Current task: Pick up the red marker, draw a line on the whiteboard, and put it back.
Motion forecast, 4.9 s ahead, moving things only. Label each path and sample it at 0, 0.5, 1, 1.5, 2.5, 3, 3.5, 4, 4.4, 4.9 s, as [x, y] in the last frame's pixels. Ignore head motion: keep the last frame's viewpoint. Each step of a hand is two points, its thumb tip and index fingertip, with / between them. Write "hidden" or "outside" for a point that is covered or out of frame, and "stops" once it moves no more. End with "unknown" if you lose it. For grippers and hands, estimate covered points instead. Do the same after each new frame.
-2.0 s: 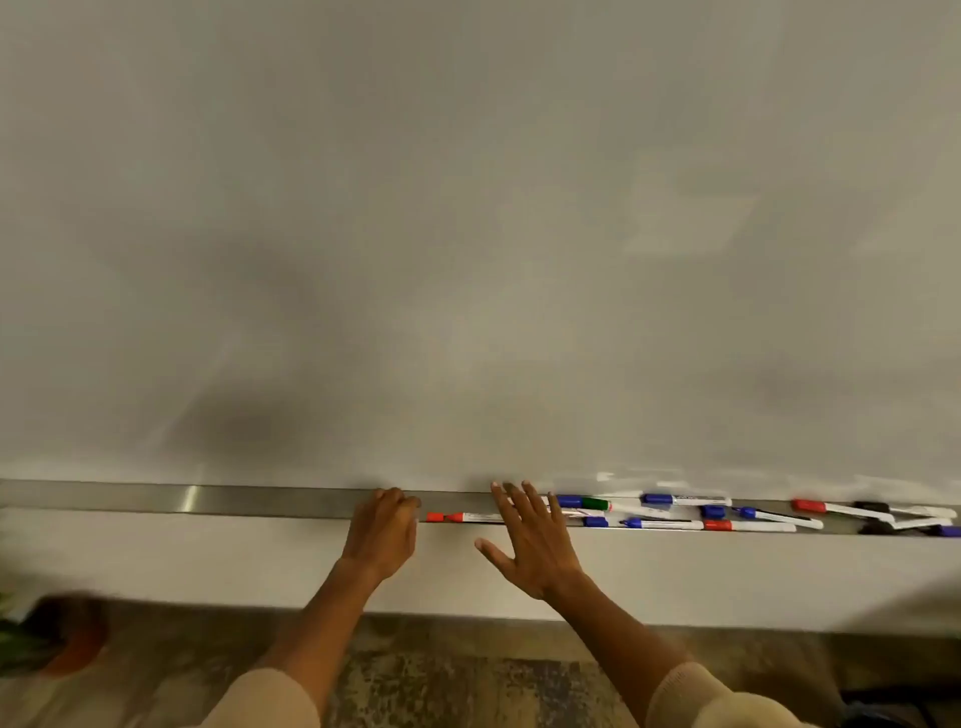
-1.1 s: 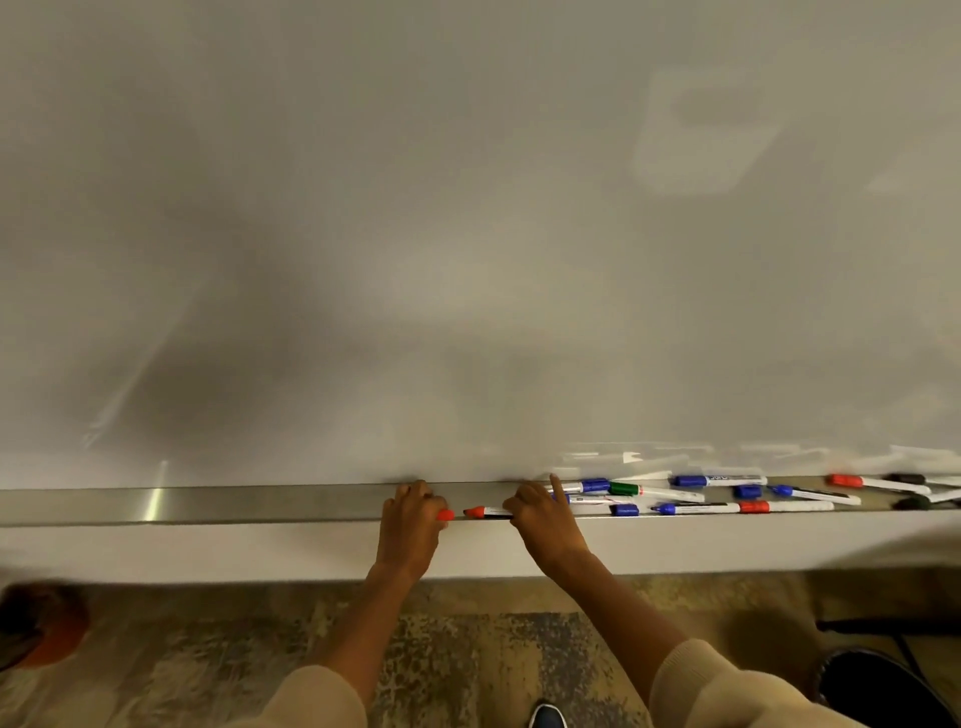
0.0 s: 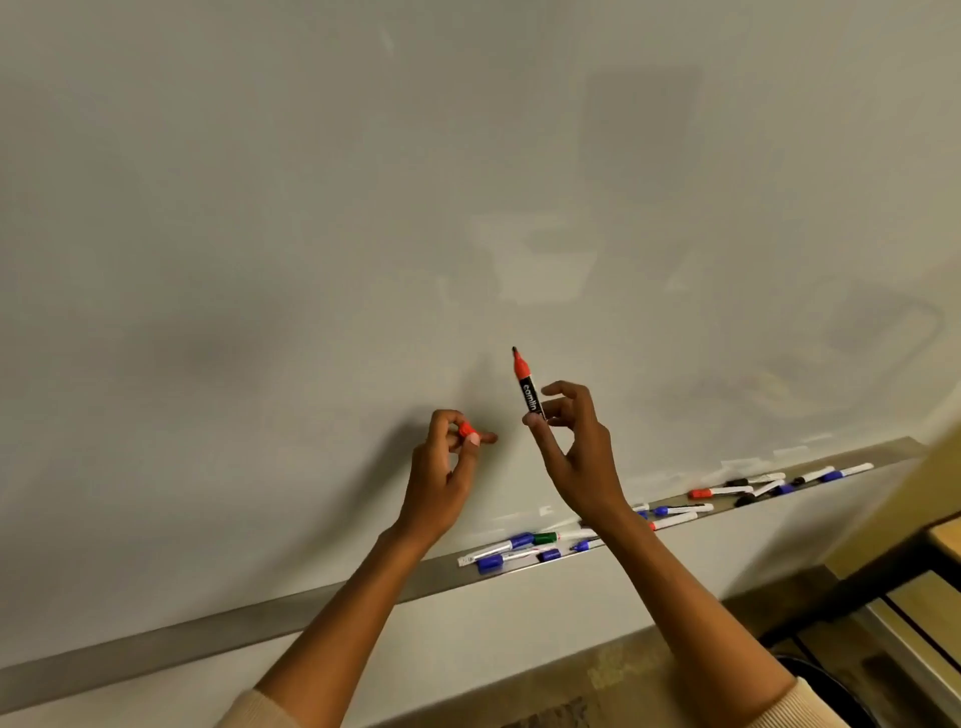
red marker with black label: [529, 390] [641, 299] [812, 158] [830, 35] [799, 88] [829, 217] [844, 309] [782, 334] [776, 392] [867, 471]
red marker cap: [467, 431] [545, 300] [646, 114] [621, 32] [627, 48] [692, 201] [744, 297] [736, 324] [721, 389] [801, 457]
left hand: [475, 435]/[470, 432] [548, 304]/[541, 300] [615, 100]/[586, 137] [570, 45]/[566, 33] [578, 64]/[566, 55] [643, 215]/[645, 207] [700, 305]/[708, 298] [697, 333]/[709, 323] [747, 398]/[731, 388] [821, 470]/[808, 447]
right hand: [528, 416]/[544, 390] [645, 315]/[617, 277] [746, 146]/[725, 158] [759, 42]/outside [722, 106]/[729, 72] [787, 212]/[735, 211] [825, 281]/[765, 305] [788, 308]/[748, 339] [766, 360]/[747, 389] [829, 440]/[808, 458]

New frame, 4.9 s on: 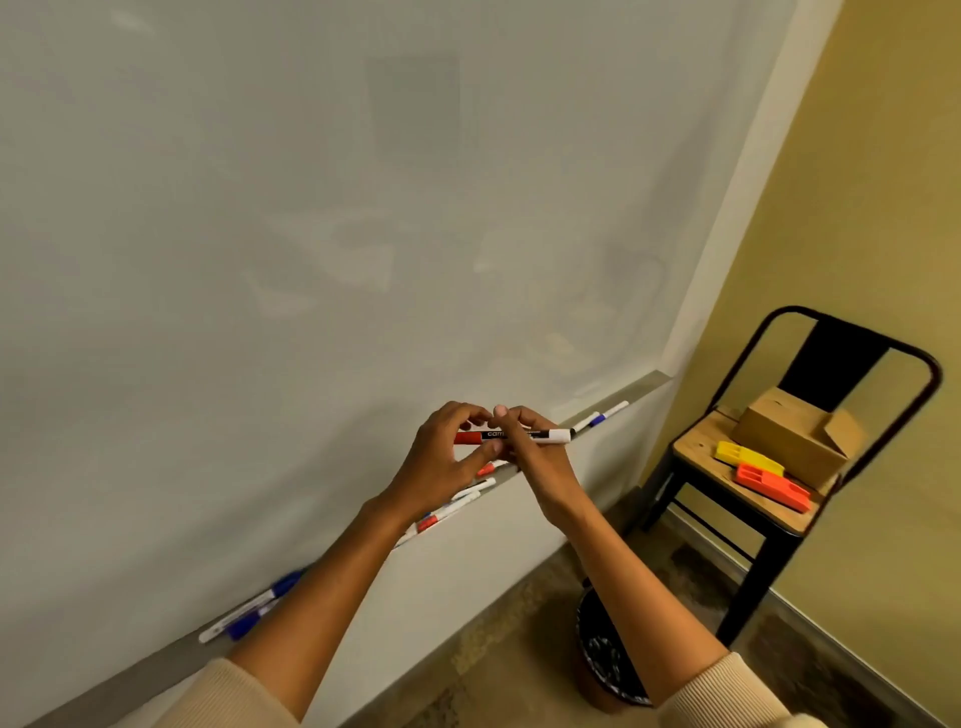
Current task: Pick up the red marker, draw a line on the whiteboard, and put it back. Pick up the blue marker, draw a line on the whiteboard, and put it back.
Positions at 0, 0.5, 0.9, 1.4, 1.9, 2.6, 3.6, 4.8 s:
red marker with black label: [518, 437] [673, 511] [685, 559] [657, 586] hidden hidden hidden hidden
red marker cap: [467, 437] [662, 484] [687, 541] [664, 578] hidden hidden hidden hidden
blue marker with printed white barrel: [264, 611] [264, 611] [264, 611] [264, 611] [264, 611] [264, 611] [262, 604] [479, 419]
blue marker cap with clip: [242, 626] [242, 626] [242, 626] [242, 626] [242, 626] [242, 626] [238, 619] [445, 449]
left hand: [500, 442]/[493, 420] [640, 507]/[612, 467] [654, 515]/[631, 474] [590, 509]/[556, 470] [413, 552]/[380, 508] [249, 642]/[236, 606] [231, 637]/[225, 613] [445, 449]/[446, 462]
right hand: [499, 412]/[489, 432] [652, 507]/[656, 486] [681, 509]/[699, 483] [600, 496]/[607, 462] [428, 540]/[432, 492] [293, 609]/[282, 578] [274, 598]/[261, 591] [470, 405]/[451, 436]

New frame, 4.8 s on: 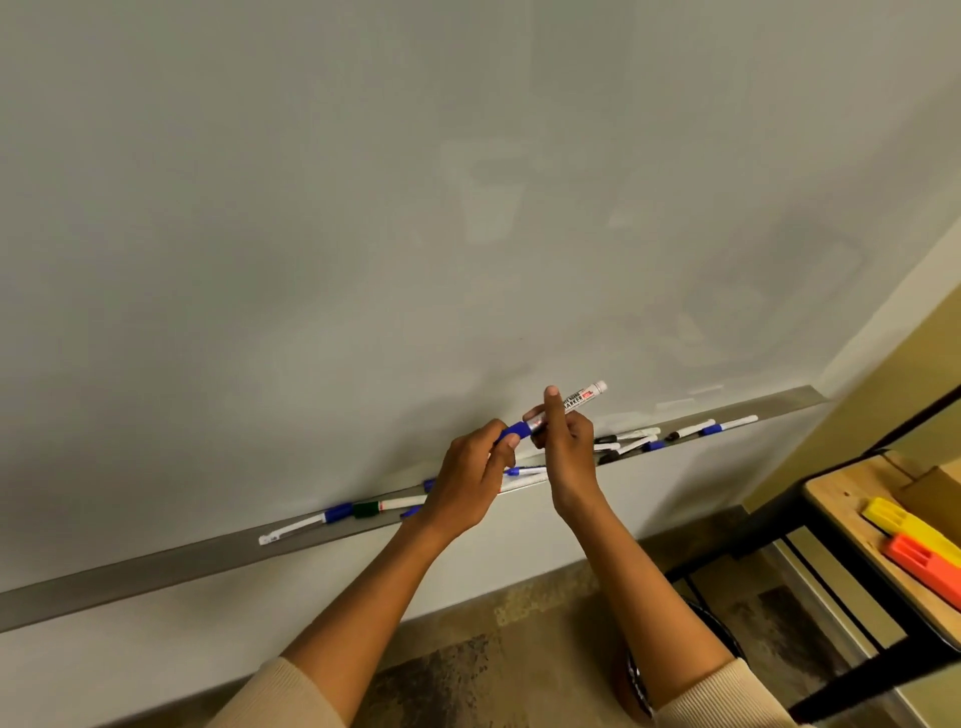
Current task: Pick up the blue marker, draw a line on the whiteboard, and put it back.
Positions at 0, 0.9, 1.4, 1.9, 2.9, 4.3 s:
blue marker with printed white barrel: [562, 408] [846, 161] outside outside [603, 34] [232, 463]
blue marker cap with clip: [515, 432] [524, 202] outside outside outside [147, 484]
left hand: [513, 435]/[512, 447] [524, 204]/[531, 217] outside outside [407, 1]/outside [190, 469]/[190, 480]
right hand: [553, 391]/[524, 420] [842, 105]/[817, 108] outside outside [600, 4]/outside [216, 445]/[187, 466]

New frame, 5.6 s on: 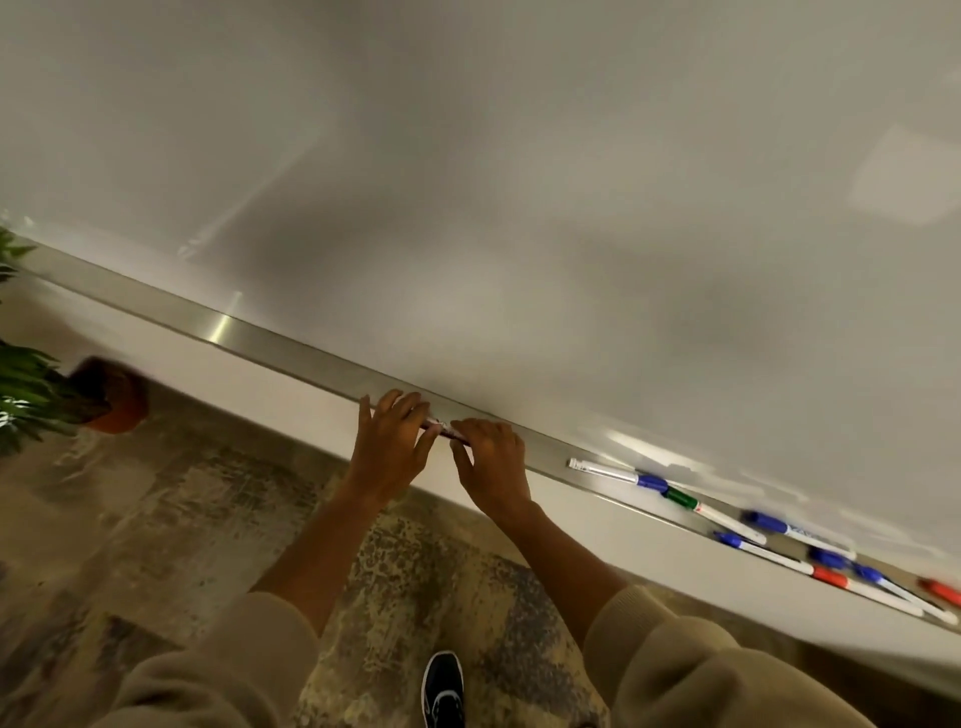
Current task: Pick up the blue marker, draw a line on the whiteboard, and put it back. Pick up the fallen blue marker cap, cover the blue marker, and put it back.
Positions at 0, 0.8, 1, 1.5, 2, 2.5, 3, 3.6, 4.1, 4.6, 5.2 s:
blue marker with black label: hidden [721, 527] [721, 527] [711, 514] [718, 549] [568, 659] [479, 696] [480, 703] [500, 703] [521, 697] outside
left hand: [435, 425]/[423, 414] [576, 516]/[549, 477] [591, 557]/[559, 507] outside/[533, 690] outside outside outside outside outside outside outside
right hand: [456, 444]/[453, 428] [744, 561]/[757, 531] [784, 578]/[792, 546] [787, 571]/[770, 543] [776, 623]/[773, 595] outside outside outside/[492, 723] outside/[509, 724] outside outside

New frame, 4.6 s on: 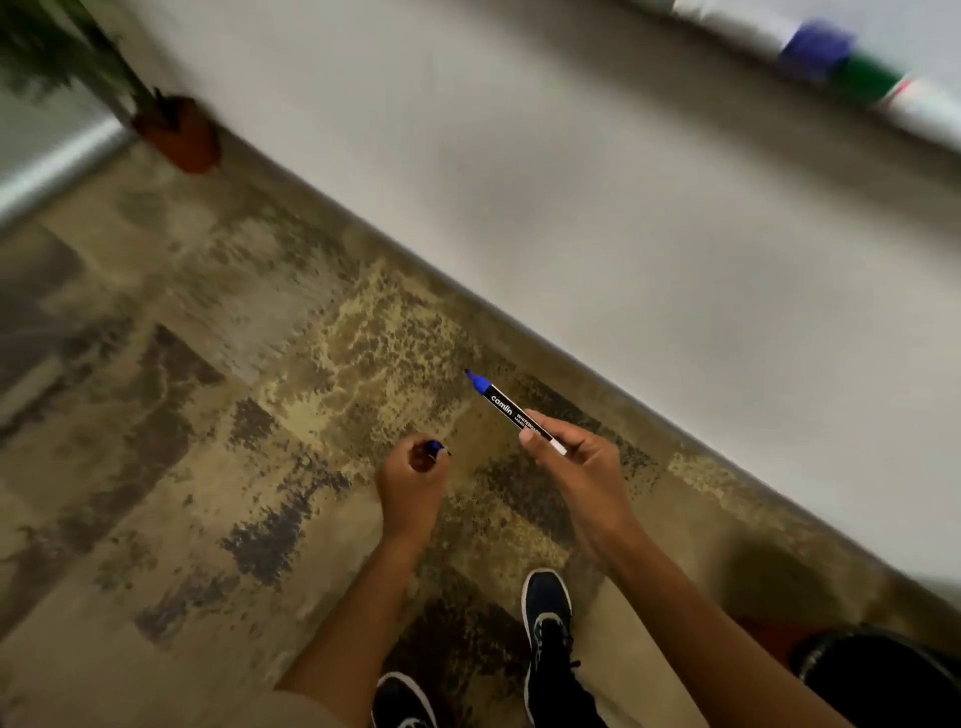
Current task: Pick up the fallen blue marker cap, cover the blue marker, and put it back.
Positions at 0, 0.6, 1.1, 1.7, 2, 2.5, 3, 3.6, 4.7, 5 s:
blue marker with black label: [517, 413] [935, 11] hidden hidden hidden hidden hidden hidden outside outside
blue marker cap with clip: [432, 449] outside hidden hidden hidden hidden hidden hidden outside outside
left hand: [444, 454]/[442, 448] outside unknown

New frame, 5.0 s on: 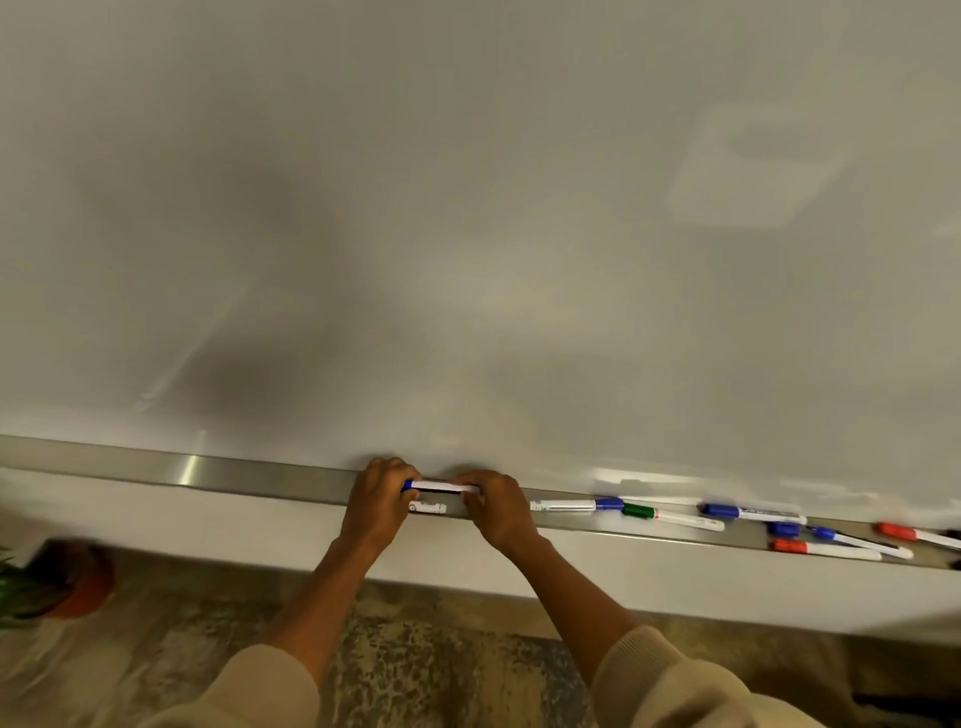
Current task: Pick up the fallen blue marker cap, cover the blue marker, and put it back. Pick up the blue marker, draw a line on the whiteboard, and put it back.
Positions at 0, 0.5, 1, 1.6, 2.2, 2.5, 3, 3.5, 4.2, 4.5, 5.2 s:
blue marker with black label: [441, 486] [418, 495] [405, 493] [405, 493] [405, 493] [405, 493] hidden hidden hidden hidden hidden
blue marker cap with clip: [407, 485] [390, 489] [374, 492] [374, 492] [374, 492] [374, 492] hidden hidden hidden hidden hidden
blue marker with white barrel: [566, 506] [566, 506] [551, 506] [583, 480] [889, 497] outside outside outside hidden outside outside
blue marker cap with clip: [608, 503] [608, 503] [593, 509] [571, 517] [800, 502] [936, 540] outside outside outside outside outside
left hand: [411, 494]/[417, 487] [399, 497]/[394, 498] [468, 515]/[464, 501] [548, 517]/[539, 493] [801, 509]/[786, 529] [942, 543]/[934, 579] outside outside outside outside outside
right hand: [465, 495]/[451, 485] [446, 506]/[425, 489] [577, 523]/[560, 494] [571, 499]/[577, 485] [870, 473]/[836, 498] outside outside unknown

